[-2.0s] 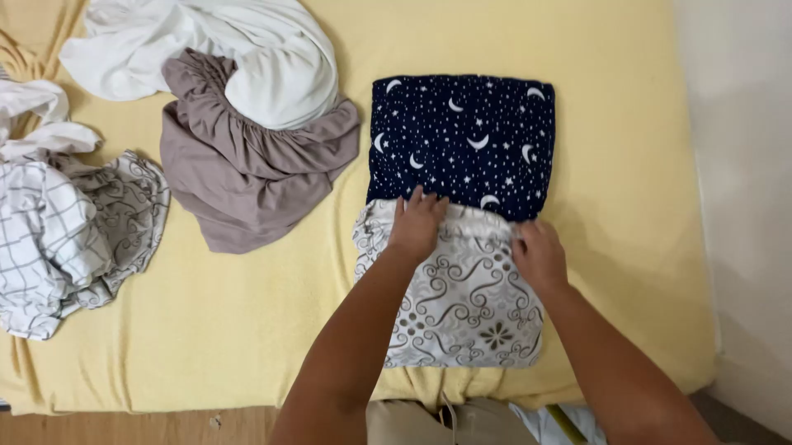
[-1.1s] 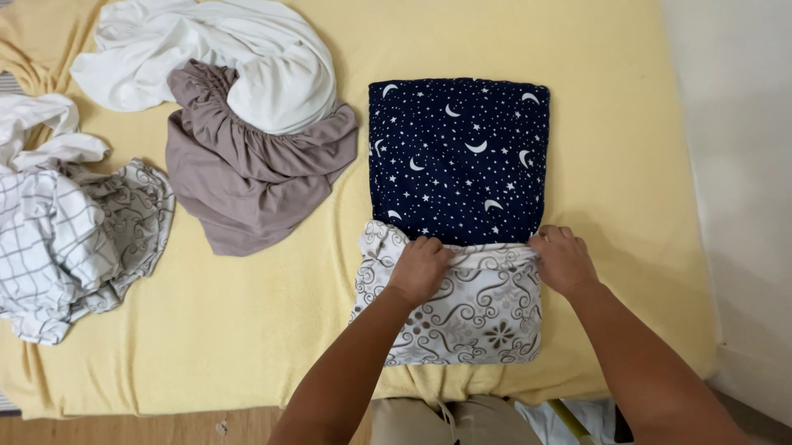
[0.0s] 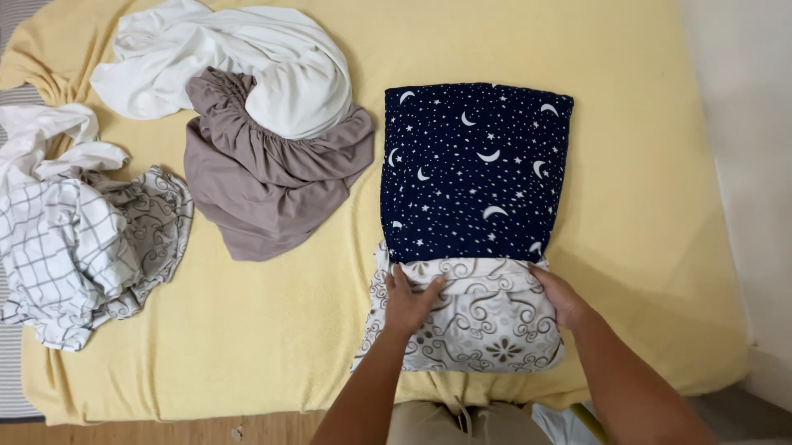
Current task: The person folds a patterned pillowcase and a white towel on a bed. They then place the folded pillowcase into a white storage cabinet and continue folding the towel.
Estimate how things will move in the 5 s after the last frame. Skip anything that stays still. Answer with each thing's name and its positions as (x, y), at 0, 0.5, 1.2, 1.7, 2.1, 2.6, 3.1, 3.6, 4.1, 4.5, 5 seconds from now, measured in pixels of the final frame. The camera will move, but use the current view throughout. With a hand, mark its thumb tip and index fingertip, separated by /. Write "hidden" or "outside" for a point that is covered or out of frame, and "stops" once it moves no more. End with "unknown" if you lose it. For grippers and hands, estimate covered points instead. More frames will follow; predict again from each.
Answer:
white pillowcase with gray swirl pattern: (470, 315) (481, 308) (451, 276) (462, 303) (469, 298) (461, 306) (464, 300) (491, 303) (434, 288) (442, 315) (430, 316)
navy moon-and-star pillow: (473, 179) (483, 140) (458, 153) (458, 153) (458, 153) (458, 153) (458, 173) (479, 145) (467, 156) (477, 179) (477, 179)
left hand: (443, 282)/(392, 265) (444, 258)/(441, 245) (404, 228)/(405, 209) (437, 262)/(441, 257) (432, 264)/(426, 247) (390, 283)/(387, 269) (423, 268)/(395, 253) (463, 262)/(467, 244) (342, 275)/(335, 263) (460, 277)/(468, 261) (465, 324)/(477, 319)
right hand: (531, 265)/(516, 276) (459, 262)/(462, 237) (477, 232)/(482, 198) (501, 272)/(497, 249) (559, 271)/(563, 258) (541, 313)/(548, 307) (541, 268)/(552, 264) (518, 278)/(520, 249) (497, 245)/(496, 229) (490, 291)/(497, 266) (542, 314)/(531, 290)

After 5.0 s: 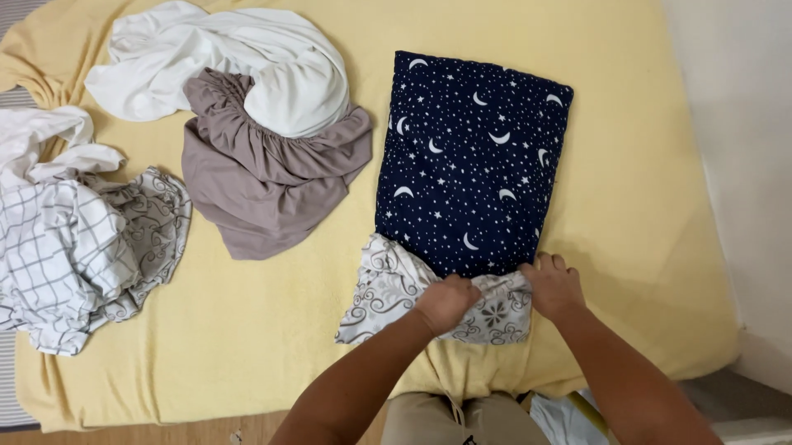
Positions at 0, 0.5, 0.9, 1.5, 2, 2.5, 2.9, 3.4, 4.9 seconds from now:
white pillowcase with gray swirl pattern: (427, 297) (455, 294) (459, 321) (448, 299) (480, 240) (441, 263) (444, 285) (454, 294) (438, 265)
navy moon-and-star pillow: (470, 167) (467, 167) (477, 186) (452, 179) (439, 102) (449, 157) stops
left hand: (461, 302)/(472, 298) (399, 279)/(391, 265) (421, 319)/(415, 291) (438, 326)/(405, 270) (448, 286)/(439, 254) (385, 269)/(381, 271) (435, 261)/(439, 257) (395, 275)/(403, 259) (410, 292)/(408, 295)
right hand: (534, 290)/(523, 268) (523, 252)/(544, 241) (535, 322)/(540, 293) (496, 287)/(495, 267) (382, 262)/(406, 241) (474, 242)/(480, 211) (467, 284)/(466, 262) (542, 299)/(529, 270) (473, 262)/(481, 231)

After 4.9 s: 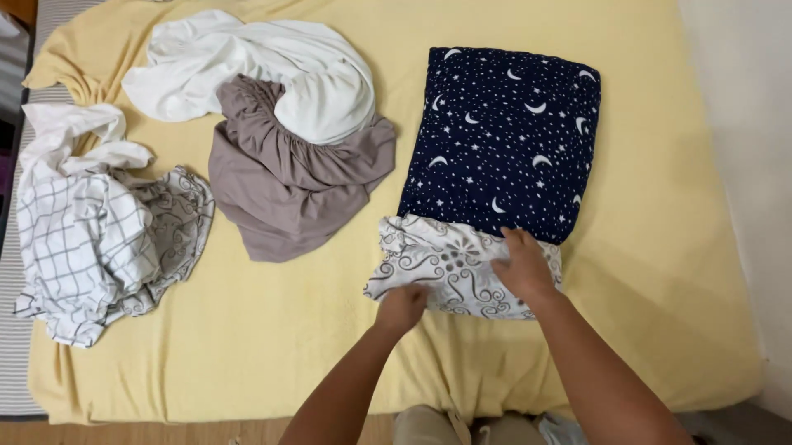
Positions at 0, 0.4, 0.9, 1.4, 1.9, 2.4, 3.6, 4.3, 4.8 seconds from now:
white pillowcase with gray swirl pattern: (458, 267) (457, 293) (465, 305) (474, 276) (458, 314) (437, 430) outside outside outside
left hand: (428, 293)/(425, 297) (424, 283)/(425, 262) (393, 316)/(410, 292) (397, 264)/(382, 253) (326, 269)/(307, 244) outside/(448, 396) outside outside outside
right hand: (494, 265)/(502, 235) (500, 313)/(496, 292) (537, 319)/(540, 286) (558, 272)/(580, 254) (604, 301)/(605, 272) outside outside outside outside

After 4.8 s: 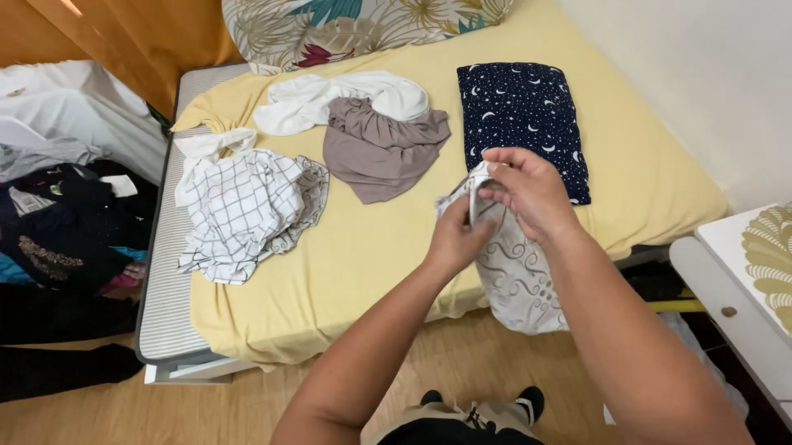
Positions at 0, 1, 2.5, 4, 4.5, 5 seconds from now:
white pillowcase with gray swirl pattern: (510, 266) (485, 245) (469, 258) (480, 259) (443, 193) (490, 212)
left hand: (503, 220)/(493, 210) (437, 230)/(432, 235) (470, 228)/(477, 218) (494, 242)/(490, 228) (384, 81)/(411, 86) (490, 190)/(480, 175)
right hand: (497, 161)/(493, 153) (582, 142)/(577, 144) (502, 186)/(490, 179) (518, 143)/(514, 105) (504, 266)/(505, 261) (510, 151)/(496, 145)

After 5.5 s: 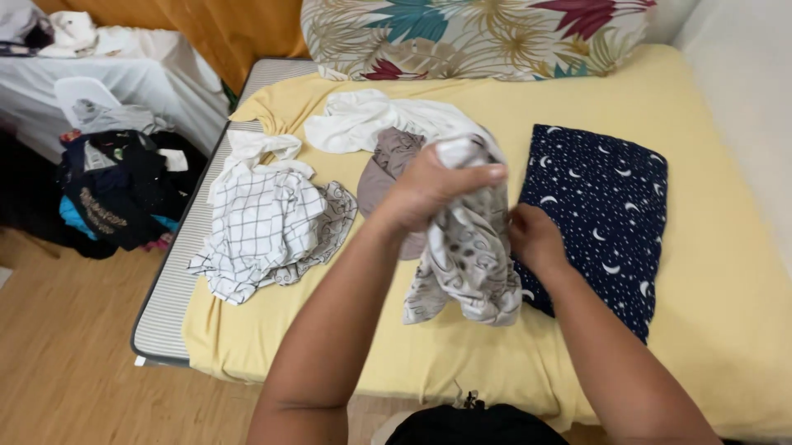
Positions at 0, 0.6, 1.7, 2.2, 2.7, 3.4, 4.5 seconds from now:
white pillowcase with gray swirl pattern: (468, 241) (418, 218) (415, 206) (445, 206) (439, 209) (426, 209) (468, 121)
left hand: (497, 170)/(497, 164) (447, 142)/(442, 151) (407, 108)/(424, 114) (413, 131)/(412, 130) (441, 224)/(431, 216) (420, 120)/(408, 140) (374, 161)/(371, 140)
right hand: (510, 224)/(512, 218) (451, 180)/(468, 150) (448, 183)/(450, 184) (466, 146)/(479, 112) (466, 108)/(477, 77) (487, 169)/(494, 151) (647, 38)/(628, 28)

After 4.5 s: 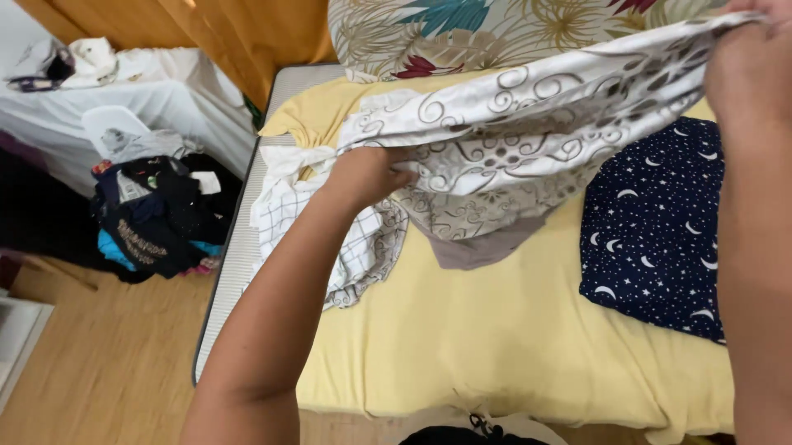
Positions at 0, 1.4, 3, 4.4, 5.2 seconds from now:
white pillowcase with gray swirl pattern: (520, 136) (524, 278) (494, 142) (457, 236) (460, 246)
left hand: (414, 184)/(406, 159) (389, 313)/(391, 314) (297, 177)/(265, 137) (380, 213)/(375, 215) (397, 268)/(389, 262)
right hand: (738, 33)/(716, 23) (703, 257)/(685, 245) (692, 244)/(695, 235) (565, 228)/(558, 230) (509, 291)/(528, 287)

